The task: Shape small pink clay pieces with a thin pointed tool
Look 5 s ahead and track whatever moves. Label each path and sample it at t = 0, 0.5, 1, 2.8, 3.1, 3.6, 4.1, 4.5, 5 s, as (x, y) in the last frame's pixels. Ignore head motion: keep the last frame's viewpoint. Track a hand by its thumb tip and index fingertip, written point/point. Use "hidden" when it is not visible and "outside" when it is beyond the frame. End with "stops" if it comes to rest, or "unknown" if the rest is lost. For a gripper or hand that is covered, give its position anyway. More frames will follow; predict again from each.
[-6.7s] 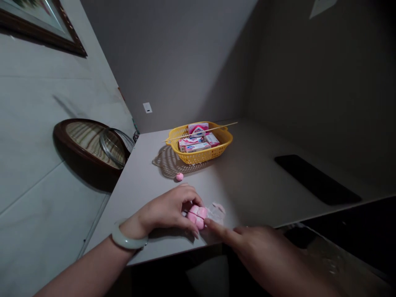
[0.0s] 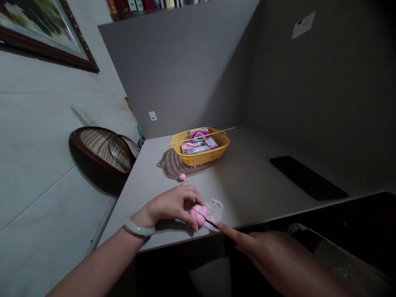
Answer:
thin dark sculpting tool: (210, 223) (208, 220) (199, 214) (200, 214) (200, 213) (200, 215) (210, 221) stops
right hand: (248, 246)/(211, 220) (248, 247)/(211, 220) (238, 242)/(205, 217) (237, 236)/(204, 213) (237, 238)/(206, 212) (235, 238)/(204, 213) (244, 242)/(212, 218) (245, 243)/(211, 218) (245, 244)/(214, 221)

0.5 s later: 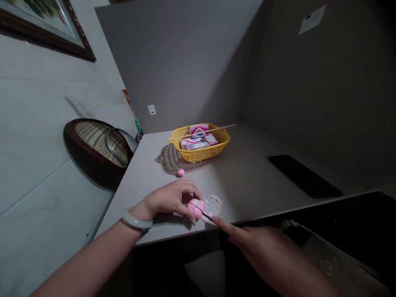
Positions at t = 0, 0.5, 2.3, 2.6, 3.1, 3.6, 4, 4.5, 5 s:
thin dark sculpting tool: (207, 216) (198, 210) (199, 210) (198, 209) (199, 211) (209, 218) (209, 218) (210, 219) (203, 214)
right hand: (245, 243)/(210, 216) (236, 238)/(204, 213) (235, 233)/(203, 210) (235, 234)/(205, 208) (233, 234)/(203, 210) (242, 239)/(211, 215) (243, 240)/(210, 215) (243, 240)/(213, 218) (237, 239)/(208, 216)

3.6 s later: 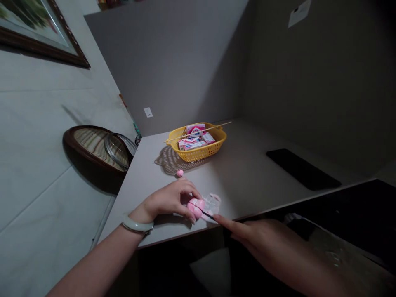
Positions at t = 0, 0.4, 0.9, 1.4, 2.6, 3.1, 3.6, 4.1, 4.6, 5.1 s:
thin dark sculpting tool: (208, 215) (208, 215) (209, 216) (202, 211) (203, 213) (197, 208) (209, 216) (211, 216) (202, 211) (196, 207)
right hand: (241, 234)/(210, 212) (242, 235)/(209, 212) (242, 235)/(211, 215) (237, 234)/(207, 213) (240, 233)/(207, 211) (236, 232)/(204, 208) (241, 235)/(209, 214) (244, 236)/(211, 215) (237, 231)/(206, 209) (231, 231)/(204, 208)

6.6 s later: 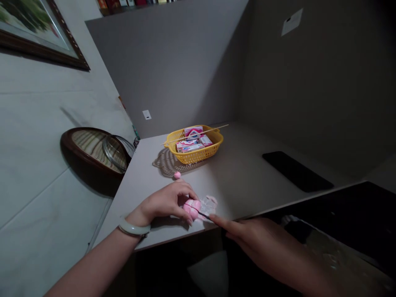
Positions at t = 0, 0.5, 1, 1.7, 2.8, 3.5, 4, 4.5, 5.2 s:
thin dark sculpting tool: (204, 215) (195, 211) (199, 215) (193, 210) (207, 218) (198, 213) (207, 218) (200, 214) (208, 219)

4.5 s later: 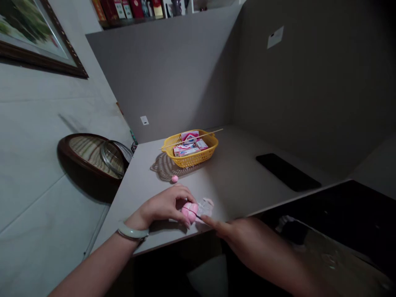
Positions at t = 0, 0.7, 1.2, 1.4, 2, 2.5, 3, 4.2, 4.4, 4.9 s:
thin dark sculpting tool: (197, 216) (205, 221) (202, 218) (198, 217) (197, 215) (203, 220) (198, 219) (195, 215) (204, 221) (196, 214)
right hand: (228, 235)/(202, 217) (230, 236)/(206, 221) (228, 235)/(204, 217) (226, 235)/(202, 217) (228, 234)/(202, 215) (232, 237)/(208, 220) (233, 242)/(203, 219) (226, 236)/(201, 217) (230, 236)/(205, 219) (227, 233)/(201, 215)

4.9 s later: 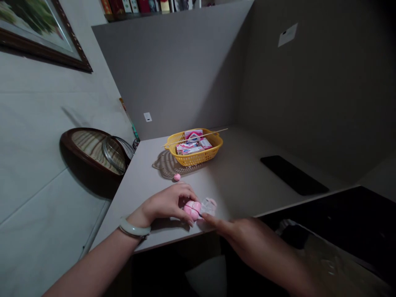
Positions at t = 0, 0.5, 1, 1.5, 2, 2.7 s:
thin dark sculpting tool: (199, 213) (196, 212) (202, 216) (210, 220) (204, 216) (209, 220)
right hand: (230, 233)/(204, 214) (228, 234)/(203, 214) (230, 236)/(206, 217) (234, 236)/(209, 220) (230, 234)/(206, 217) (231, 237)/(208, 220)

